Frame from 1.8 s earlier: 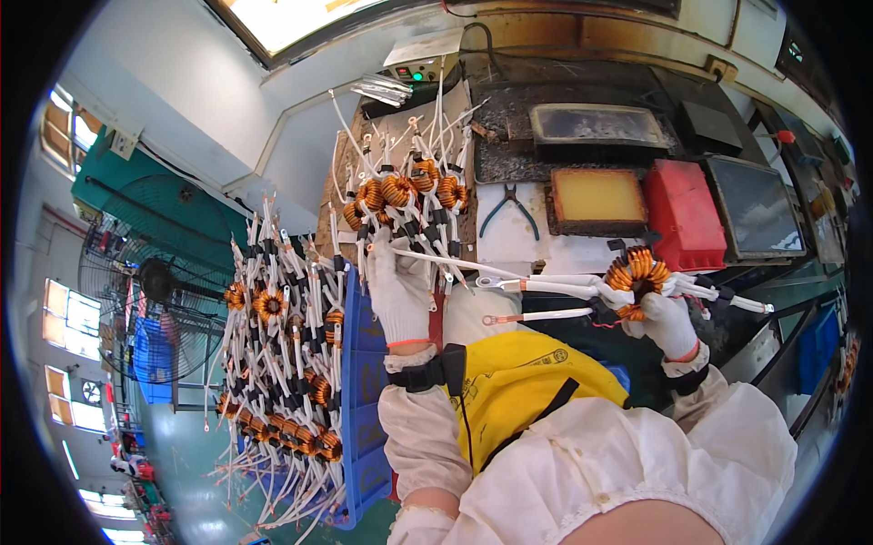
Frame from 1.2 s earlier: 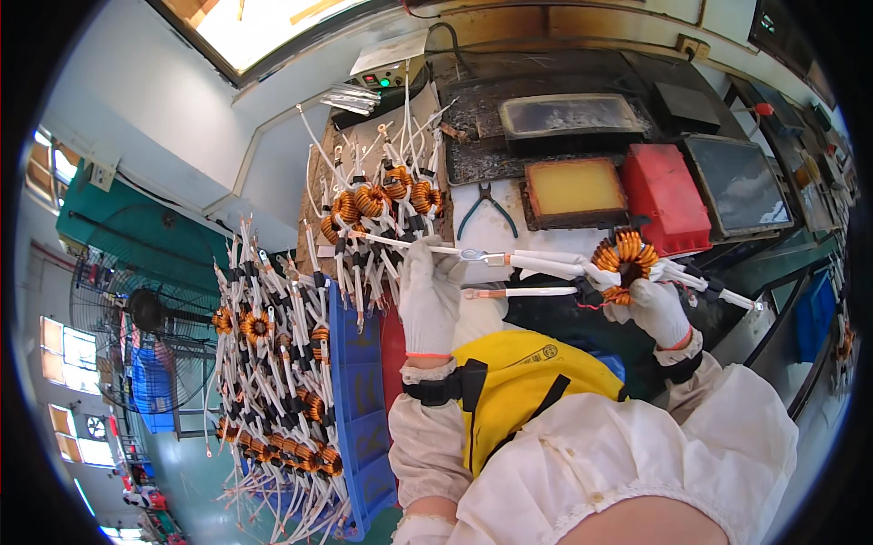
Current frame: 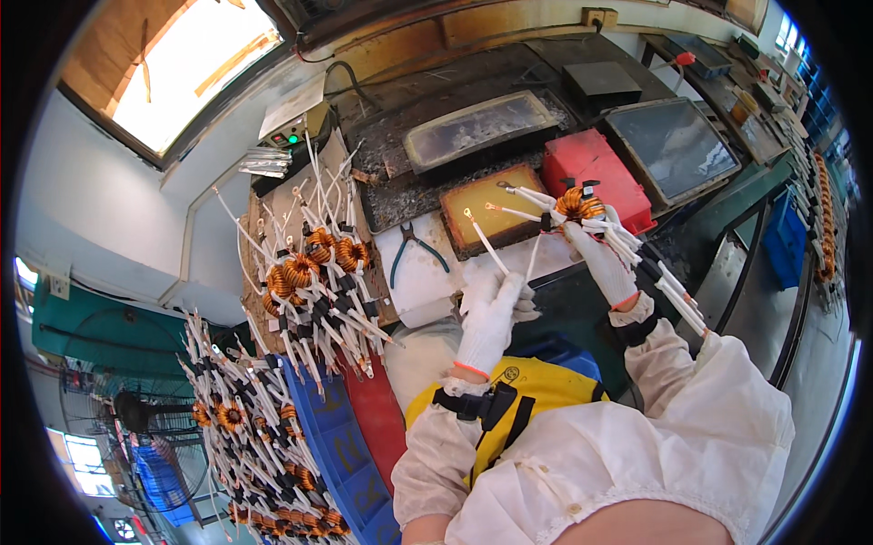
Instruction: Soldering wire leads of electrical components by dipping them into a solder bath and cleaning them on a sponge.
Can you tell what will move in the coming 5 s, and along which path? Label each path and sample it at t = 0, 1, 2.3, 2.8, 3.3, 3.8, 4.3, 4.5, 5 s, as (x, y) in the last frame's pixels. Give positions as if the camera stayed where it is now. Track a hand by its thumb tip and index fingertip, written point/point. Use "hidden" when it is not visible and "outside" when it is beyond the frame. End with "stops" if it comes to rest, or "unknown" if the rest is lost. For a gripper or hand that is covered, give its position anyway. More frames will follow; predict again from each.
copper toroidal coil with white leads: (578, 208) (573, 207) (568, 187) (570, 196) (587, 149) (581, 124) stops
left hand: (515, 275)/(524, 279) (498, 264)/(510, 265) (507, 247)/(516, 251) (551, 255)/(551, 259) (441, 303)/(444, 293) (382, 415)/(370, 421) (400, 424)/(381, 436) stops
right hand: (566, 220)/(576, 218) (560, 219)/(572, 210) (567, 192)/(562, 199) (570, 195)/(564, 196) (599, 133)/(582, 141) (592, 106)/(578, 117) (585, 106)/(579, 116) stops

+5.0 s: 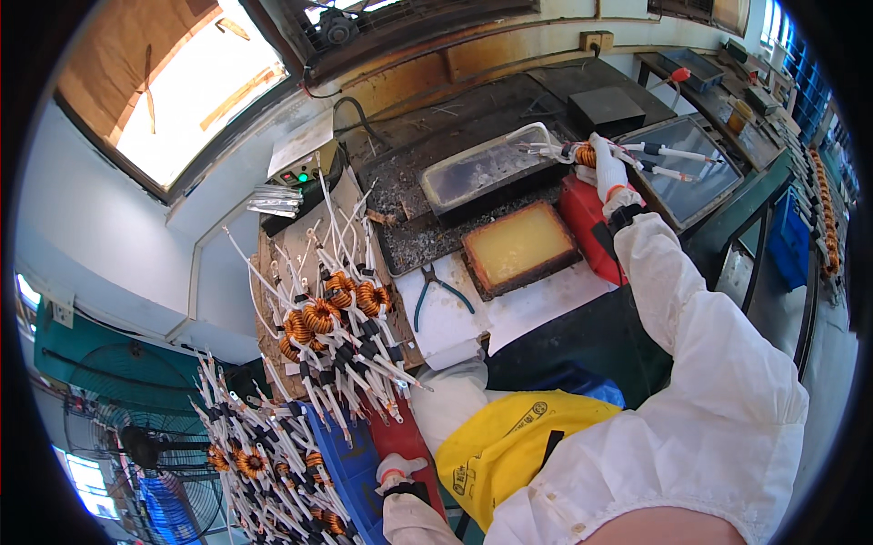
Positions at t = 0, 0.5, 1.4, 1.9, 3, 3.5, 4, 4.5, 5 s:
right hand: (595, 136)/(588, 146) (590, 133)/(584, 147) (589, 134)/(583, 147) (589, 135)/(583, 147) (585, 145)/(585, 154) (577, 148)/(583, 156) stops

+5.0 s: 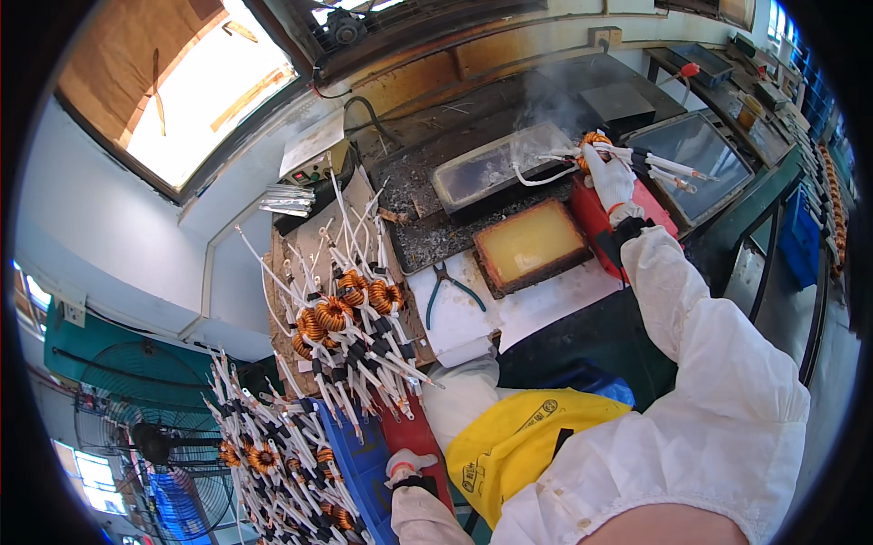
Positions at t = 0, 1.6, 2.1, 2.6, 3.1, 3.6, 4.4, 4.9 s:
copper toroidal coil with white leads: (593, 150) (607, 144) (612, 143) (620, 147) (634, 161) (638, 179) (606, 236) (585, 262)
right hand: (587, 146)/(591, 154) (600, 143)/(607, 144) (606, 139)/(609, 145) (615, 143)/(616, 147) (648, 144)/(632, 148) (654, 158)/(625, 161) (635, 231)/(625, 218) (614, 262)/(608, 275)

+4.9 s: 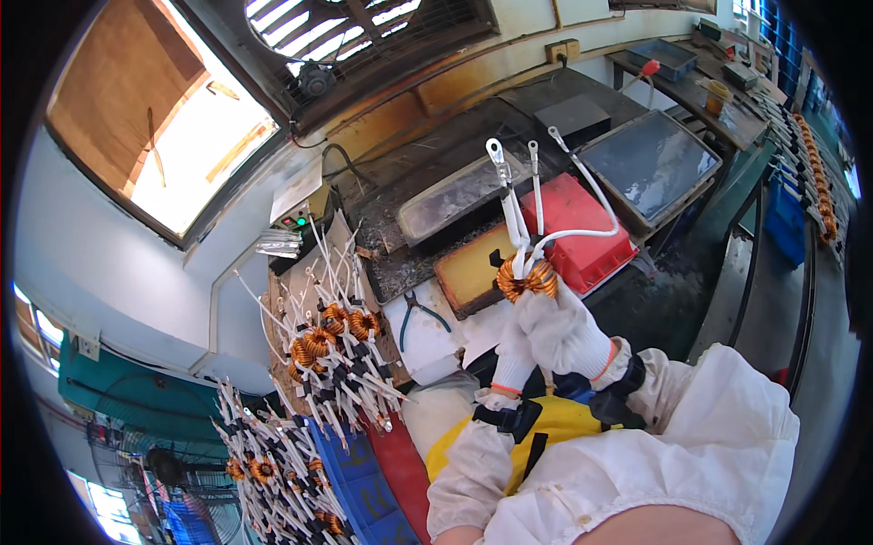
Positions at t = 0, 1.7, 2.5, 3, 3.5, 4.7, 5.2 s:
copper toroidal coil with white leads: (527, 279) (525, 294) (524, 304) (556, 309) (412, 308) (295, 348) (296, 349)
left hand: (543, 310)/(540, 289) (539, 322)/(539, 315) (540, 332)/(541, 338) (564, 343)/(562, 344) (438, 332)/(448, 331) (306, 356)/(312, 359) (314, 359)/(308, 369)
right hand: (549, 276)/(537, 290) (626, 235)/(623, 208) (636, 218)/(615, 220) (590, 164)/(594, 161) (574, 196)/(569, 196) (575, 212)/(574, 216) (575, 211)/(572, 214)

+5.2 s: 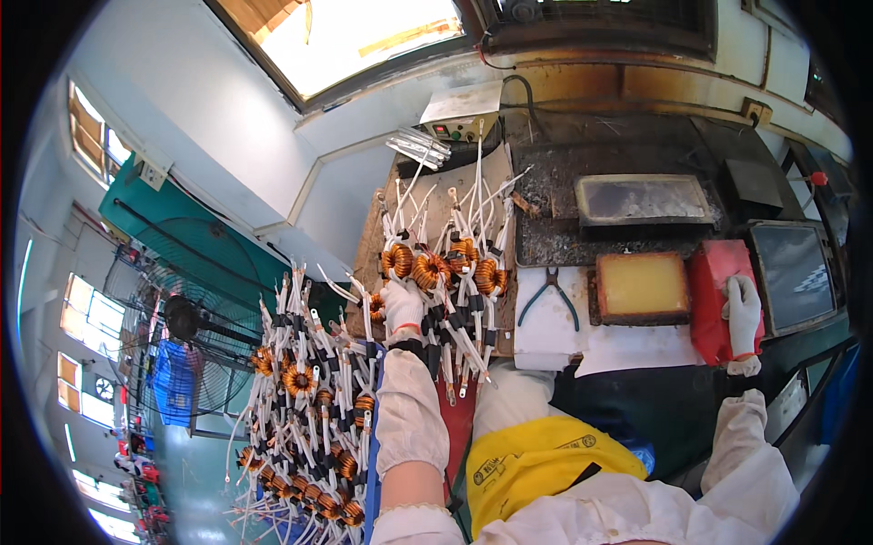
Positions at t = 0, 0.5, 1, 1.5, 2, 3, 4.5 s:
copper toroidal coil with white leads: hidden hidden hidden hidden hidden (345, 505) (312, 458)
left hand: (410, 280)/(396, 287) (421, 305)/(395, 283) (422, 325)/(414, 304) (432, 330)/(416, 307) (435, 347)/(414, 325) (354, 497)/(339, 495) (324, 443)/(318, 434)
right hand: (733, 281)/(728, 282) (732, 276)/(727, 279) (731, 271)/(726, 275) (730, 269)/(725, 274) (730, 269)/(725, 272) (738, 259)/(732, 258) (734, 264)/(728, 264)

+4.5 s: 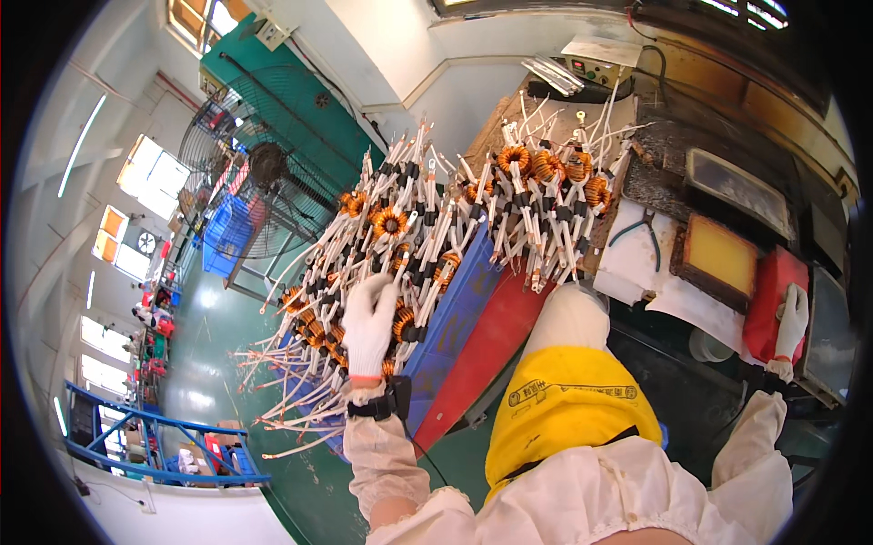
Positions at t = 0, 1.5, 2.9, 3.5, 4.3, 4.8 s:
copper toroidal coil with white leads: (371, 302) (528, 210) (681, 337) (698, 340) (702, 333) (694, 333)
left hand: (392, 288)/(387, 280) (536, 193)/(530, 181) (689, 362)/(710, 338) (583, 273)/(600, 288) (625, 305)/(630, 307) (636, 313)/(640, 314)
right hand: (792, 288)/(787, 286) (773, 281)/(771, 275) (657, 368)/(677, 323) (671, 363)/(671, 336) (670, 352)/(674, 325) (667, 357)/(677, 333)

